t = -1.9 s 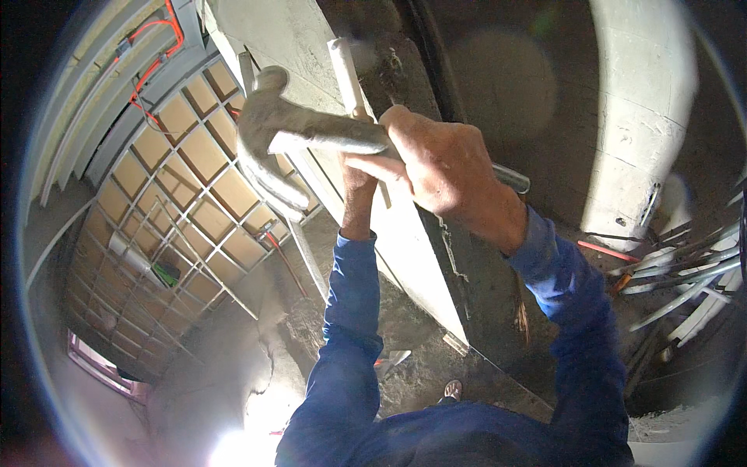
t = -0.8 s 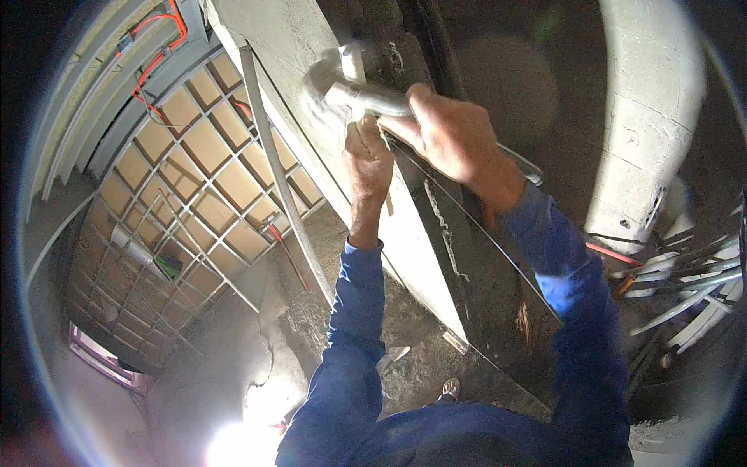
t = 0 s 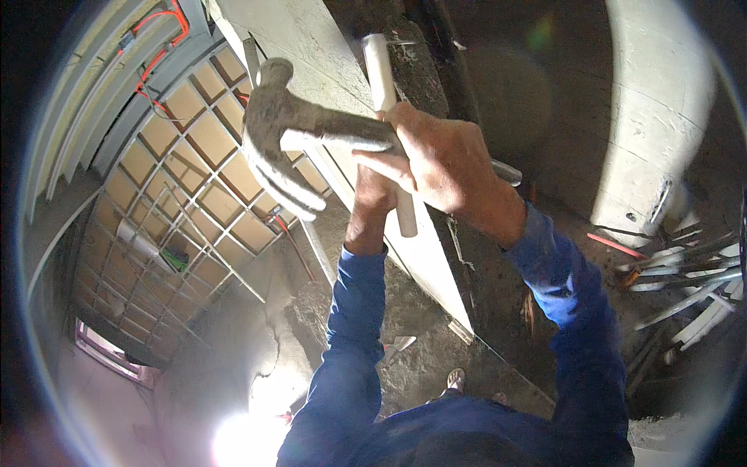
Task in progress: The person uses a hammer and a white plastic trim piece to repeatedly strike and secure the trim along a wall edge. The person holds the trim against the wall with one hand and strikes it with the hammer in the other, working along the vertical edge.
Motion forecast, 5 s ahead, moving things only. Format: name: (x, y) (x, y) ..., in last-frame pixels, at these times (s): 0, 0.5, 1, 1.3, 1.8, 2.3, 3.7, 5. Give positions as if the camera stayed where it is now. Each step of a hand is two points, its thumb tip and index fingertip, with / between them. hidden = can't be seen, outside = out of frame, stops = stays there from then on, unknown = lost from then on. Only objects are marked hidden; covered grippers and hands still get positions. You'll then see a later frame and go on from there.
metal claw hammer: (338, 127) (319, 178) (349, 127) (368, 95) (527, 91) (444, 28) (468, 49) (360, 162)
white plastic trim piece: (384, 99) (366, 104) (368, 99) (365, 67) (368, 126) (354, 113) (357, 140) (392, 135)
left hand: (404, 142)/(392, 127) (377, 127)/(374, 118) (386, 124)/(383, 123) (384, 112)/(390, 123) (375, 129)/(385, 142) (365, 83)/(358, 84) (365, 141)/(362, 144) (411, 166)/(411, 168)
right hand: (371, 161)/(401, 133) (362, 177)/(388, 140) (377, 142)/(408, 120) (390, 128)/(420, 111) (508, 125)/(523, 114) (439, 64)/(459, 54) (458, 81)/(480, 80) (397, 192)/(418, 169)

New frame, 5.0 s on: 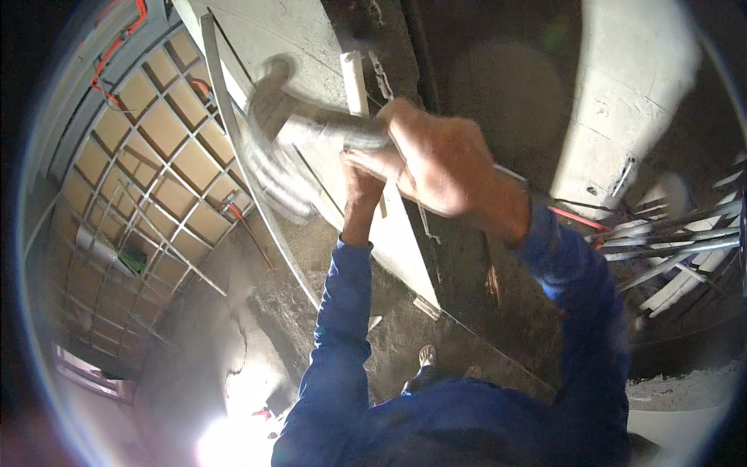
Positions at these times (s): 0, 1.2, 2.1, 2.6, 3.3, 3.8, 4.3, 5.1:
metal claw hammer: (333, 128) (380, 96) (382, 170) (380, 113) (365, 192) (362, 211) (389, 144) (392, 119)
white plastic trim piece: (358, 105) (363, 119) (360, 132) (371, 136) (361, 148) (369, 155) (376, 160) (374, 154)
left hand: (379, 137)/(378, 140) (371, 124)/(375, 133) (371, 151)/(371, 149) (378, 151)/(373, 147) (364, 178)/(368, 173) (367, 166)/(373, 178) (385, 175)/(381, 165) (381, 178)/(379, 174)
right hand: (373, 160)/(397, 134) (375, 126)/(405, 107) (401, 198)/(426, 175) (389, 149)/(420, 133) (383, 212)/(415, 190) (383, 235)/(408, 204) (401, 170)/(429, 156) (400, 148)/(431, 134)

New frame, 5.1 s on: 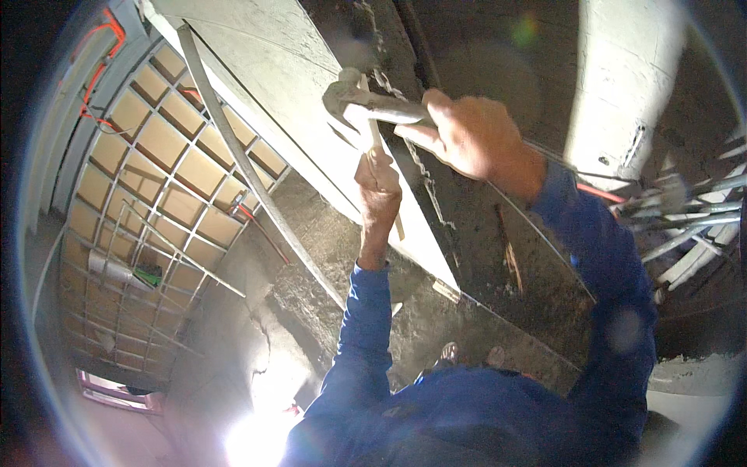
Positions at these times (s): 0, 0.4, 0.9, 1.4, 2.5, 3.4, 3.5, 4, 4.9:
metal claw hammer: (390, 109) (384, 110) (398, 116) (503, 59) (437, 21) (634, 285) (614, 297) (500, 317) (482, 308)
white plastic trim piece: (377, 145) (377, 144) (382, 153) (360, 131) (327, 96) (398, 230) (405, 210) (437, 153) (407, 220)
left hand: (387, 169)/(385, 165) (378, 162)/(380, 162) (388, 149)/(383, 158) (367, 158)/(366, 143) (342, 113)/(321, 111) (403, 237)/(403, 240) (407, 214)/(413, 218) (451, 180)/(442, 159) (408, 224)/(411, 236)
right hand: (402, 140)/(435, 121) (400, 151)/(428, 123) (427, 141)/(460, 124) (499, 89)/(506, 109) (437, 44)/(453, 55) unknown

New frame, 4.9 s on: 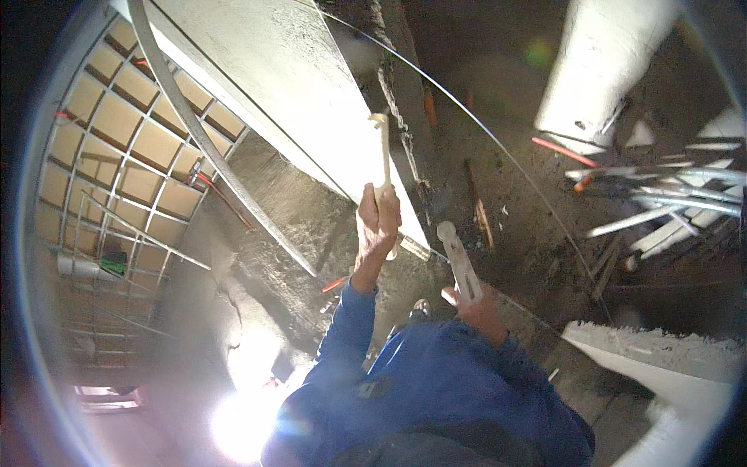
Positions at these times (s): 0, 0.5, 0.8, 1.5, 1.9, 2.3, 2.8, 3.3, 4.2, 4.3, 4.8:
metal claw hammer: (463, 274) (391, 214) (389, 167) (373, 250) (364, 277) (423, 169) (361, 244) (394, 179) (394, 182) (370, 246) (400, 232)
white plastic trim piece: (383, 181) (372, 117) (374, 95) (404, 165) (372, 147) (373, 145) (369, 144) (386, 107) (385, 137) (383, 167) (399, 171)
left hand: (385, 186)/(388, 199) (380, 160)/(380, 165) (391, 177)/(383, 177) (406, 186)/(401, 191) (377, 153)/(379, 161) (387, 166)/(370, 153) (377, 153)/(380, 162) (395, 178)/(390, 172) (398, 194)/(387, 188) (388, 184)/(384, 186) (405, 209)/(395, 191)
right hand: (445, 294)/(460, 285) (398, 245)/(418, 218) (390, 203)/(416, 184) (385, 262)/(406, 224) (384, 273)/(403, 232) (417, 187)/(440, 181) (387, 245)/(399, 215) (397, 206)/(425, 187) (399, 208)/(426, 198) (390, 249)/(413, 224) (400, 249)/(426, 230)

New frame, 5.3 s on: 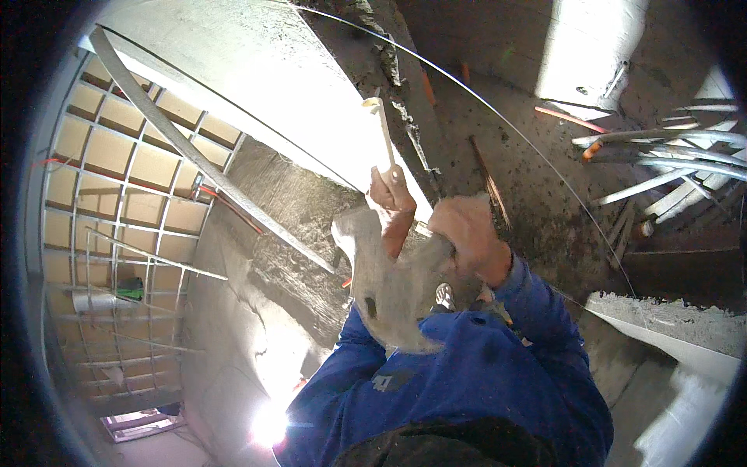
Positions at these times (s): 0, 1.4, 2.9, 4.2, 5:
metal claw hammer: (409, 269) (425, 181) (462, 255) (417, 233) (431, 255)
white plastic trim piece: (384, 161) (390, 130) (427, 174) (403, 182) (403, 178)
left hand: (392, 169)/(393, 176) (408, 182)/(408, 184) (431, 215)/(429, 212) (411, 203)/(411, 196) (418, 197)/(407, 190)
right hand: (414, 263)/(432, 223) (424, 206)/(450, 191) (450, 271)/(464, 246) (423, 250)/(443, 229) (428, 279)/(449, 239)

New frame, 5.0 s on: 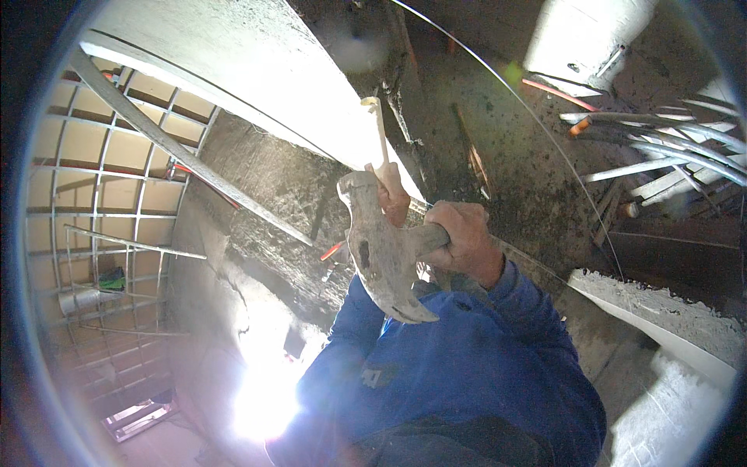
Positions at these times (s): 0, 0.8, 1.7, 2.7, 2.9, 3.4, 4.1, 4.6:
metal claw hammer: (409, 243) (411, 160) (396, 169) (468, 170) (479, 192) (434, 215) (415, 165) (417, 232)
white plastic trim piece: (379, 152) (367, 115) (380, 121) (416, 137) (429, 177) (379, 151) (368, 140) (369, 147)
left hand: (396, 173)/(384, 165) (403, 175)/(388, 161) (405, 175)/(394, 166) (422, 162)/(406, 156) (427, 184)/(416, 175) (389, 163)/(382, 160) (395, 172)/(388, 170) (385, 184)/(380, 182)
right hand: (405, 269)/(429, 226) (405, 192)/(428, 170) (404, 203)/(428, 182) (449, 191)/(453, 176) (464, 225)/(464, 209) (431, 236)/(446, 221) (415, 192)/(436, 171) (414, 257)/(433, 215)

